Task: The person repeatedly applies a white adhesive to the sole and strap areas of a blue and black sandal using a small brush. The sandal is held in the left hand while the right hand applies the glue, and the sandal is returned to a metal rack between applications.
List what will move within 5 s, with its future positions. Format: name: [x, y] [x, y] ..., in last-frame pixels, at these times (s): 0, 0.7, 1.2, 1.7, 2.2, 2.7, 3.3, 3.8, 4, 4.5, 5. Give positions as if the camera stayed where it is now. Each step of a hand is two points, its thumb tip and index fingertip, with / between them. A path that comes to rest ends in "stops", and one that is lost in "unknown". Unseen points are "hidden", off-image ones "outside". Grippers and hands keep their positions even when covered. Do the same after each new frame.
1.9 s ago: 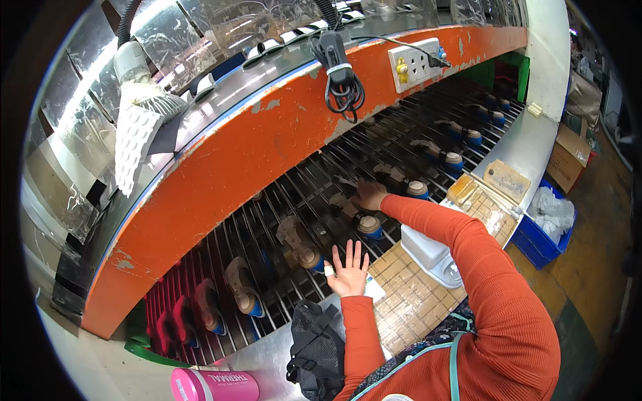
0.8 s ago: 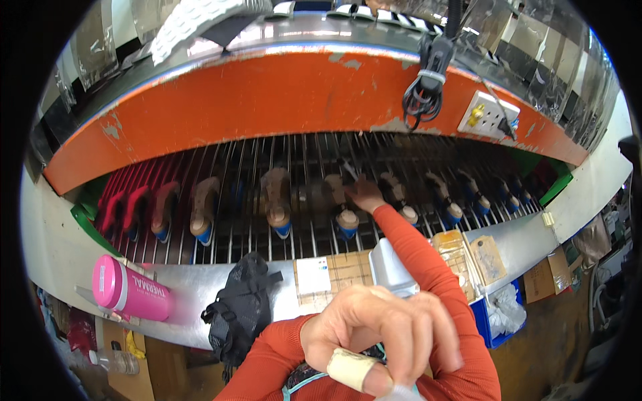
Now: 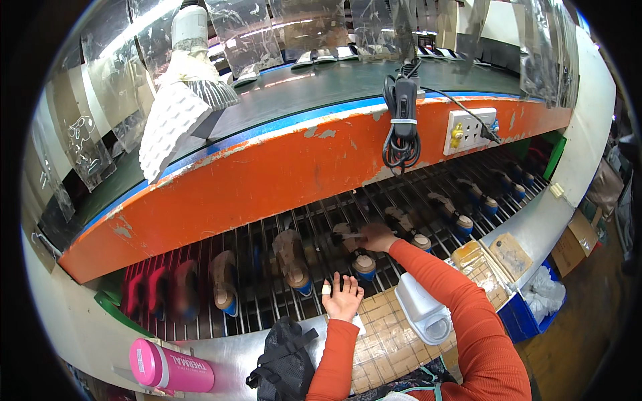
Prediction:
small white glue brush: [351, 236] [353, 234] [348, 236] [349, 231] [347, 230] [347, 228] [351, 230] [354, 228] [357, 223] stops

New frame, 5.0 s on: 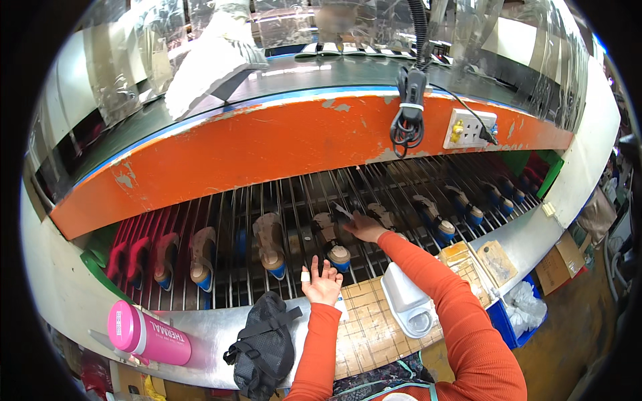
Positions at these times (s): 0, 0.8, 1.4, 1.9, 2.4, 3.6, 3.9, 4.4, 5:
black-strapped sandal on blue last: [332, 243] [332, 243] [332, 243] [332, 243] [332, 243] [325, 241] [338, 249] [362, 305] [334, 381]
small white glue brush: [344, 212] [341, 213] [345, 212] [349, 211] [350, 210] hidden hidden [436, 284] [436, 323]
left hand: [301, 267]/[314, 258] [300, 264]/[313, 254] [302, 264]/[314, 254] [307, 264]/[318, 253] [307, 263]/[318, 253] [296, 268]/[307, 257] [296, 264]/[304, 253] [362, 319]/[390, 279] [320, 399]/[309, 341]
right hand: [342, 227]/[354, 222] [340, 228]/[353, 223] [342, 226]/[354, 221] [348, 225]/[360, 220] [348, 225]/[361, 219] [325, 259]/[338, 239] [337, 240]/[350, 228] [418, 312]/[427, 292] [445, 327]/[447, 324]

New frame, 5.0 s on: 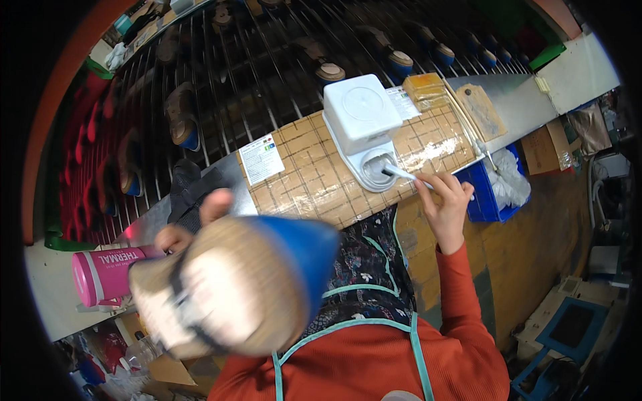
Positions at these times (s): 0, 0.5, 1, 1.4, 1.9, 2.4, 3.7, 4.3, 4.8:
black-strapped sandal on blue last: [231, 286] [184, 240] [220, 223] [245, 220] [288, 207] [262, 201] [257, 207] [238, 204] [241, 203]
small white glue brush: [405, 175] [396, 168] [408, 175] [395, 171] [396, 169] [315, 159] [316, 165] [317, 147] [306, 170]
left hand: [241, 306]/[205, 220] [239, 245]/[158, 231] [256, 229]/[179, 190] [190, 193]/[202, 156] [282, 185]/[260, 169] [268, 181]/[263, 165] [268, 180]/[264, 162] [253, 163]/[239, 149] [255, 175]/[247, 159]
right hand: [419, 182]/[421, 179] [409, 174]/[410, 170] [414, 174]/[415, 176] [410, 174]/[414, 174] [408, 174]/[408, 170] [335, 171]/[334, 153] [346, 162]/[334, 149] [340, 162]/[336, 146] [333, 182]/[329, 164]

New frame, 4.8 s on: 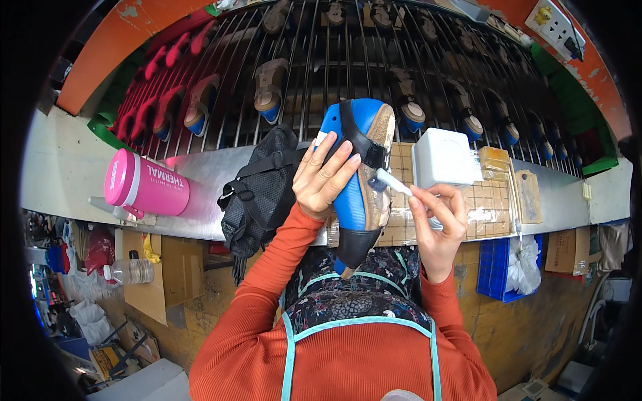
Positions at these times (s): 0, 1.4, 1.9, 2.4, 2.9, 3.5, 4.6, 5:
black-strapped sandal on blue last: [361, 185] [363, 166] [368, 159] [359, 153] [358, 151] [366, 146] [368, 145] [378, 159]
small white glue brush: [395, 184] [405, 197] [418, 189] [405, 195] [404, 194] [411, 209] [407, 193] [405, 179]
left hand: [355, 169]/[359, 155] [353, 145]/[357, 126] [355, 137]/[357, 118] [349, 135]/[349, 116] [347, 133]/[349, 111] [353, 132]/[351, 100] [350, 139]/[347, 107] [369, 164]/[362, 134]
right hand: [410, 202]/[414, 188] [416, 210]/[420, 198] [429, 199]/[432, 187] [414, 213]/[418, 200] [413, 207]/[417, 195] [418, 221]/[422, 208] [414, 205]/[418, 193] [417, 190]/[420, 178]

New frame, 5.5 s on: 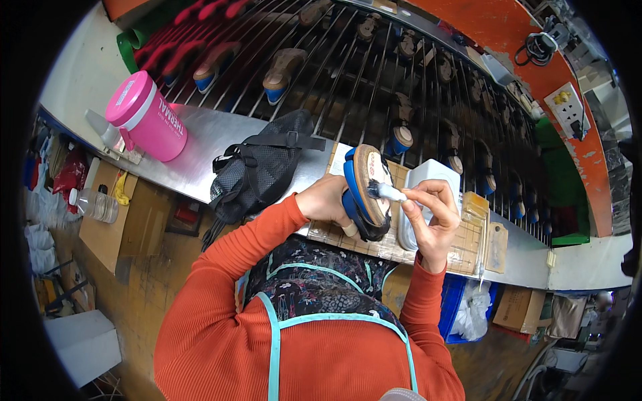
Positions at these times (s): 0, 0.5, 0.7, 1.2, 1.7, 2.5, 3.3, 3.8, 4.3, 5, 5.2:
black-strapped sandal on blue last: [367, 192] [363, 215] [366, 217] [348, 205] [321, 183] [369, 210] [366, 205] [373, 198] [364, 197] [369, 182] [368, 177]
small white glue brush: [392, 193] [389, 204] [393, 209] [426, 246] [423, 243] [395, 201] [397, 194] [404, 190] [392, 187] [384, 213] [383, 218]
left hand: [351, 234]/[365, 202] [341, 262]/[369, 234] [342, 265]/[372, 241] [333, 247]/[367, 198] [293, 129]/[368, 165] [360, 193]/[369, 198] [363, 181]/[368, 197] [364, 157]/[386, 172] [353, 161]/[368, 179] [359, 150]/[372, 164] [362, 142]/[371, 160]
right hand: [400, 202]/[404, 190] [398, 209]/[401, 197] [405, 209]/[405, 197] [427, 251]/[430, 247] [432, 253]/[433, 252] [402, 217]/[409, 206] [407, 209]/[413, 198] [411, 207]/[416, 199] [401, 206]/[410, 196] [394, 225]/[400, 215] [394, 229]/[400, 219]

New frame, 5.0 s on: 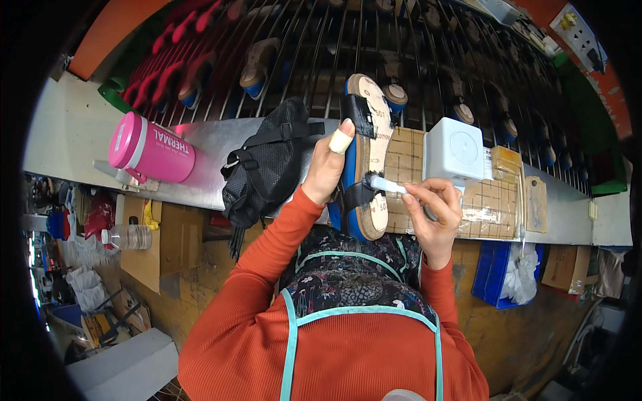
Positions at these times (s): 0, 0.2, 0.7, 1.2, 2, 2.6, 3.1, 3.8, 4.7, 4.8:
black-strapped sandal on blue last: [365, 156] [363, 152] [367, 149] [365, 149] [357, 151] [366, 182] [369, 232] [368, 216] [334, 108] [334, 105]
small white glue brush: [389, 186] [389, 193] [393, 189] [397, 186] [389, 199] [384, 209] [364, 222] [382, 187] [412, 105] [419, 102]
left hand: [343, 126]/[368, 136] [343, 116]/[366, 132] [351, 112]/[372, 125] [343, 106]/[370, 118] [338, 106]/[360, 124] [362, 137]/[390, 149] [381, 197]/[411, 233] [366, 169]/[406, 195] [301, 89]/[353, 88] [301, 90]/[349, 89]
right hand: [403, 198]/[407, 186] [405, 203]/[409, 191] [409, 199]/[413, 188] [410, 200]/[412, 191] [402, 210]/[406, 198] [403, 208]/[402, 196] [383, 215]/[375, 202] [405, 185]/[401, 174] [419, 122]/[418, 117] [420, 120]/[415, 117]

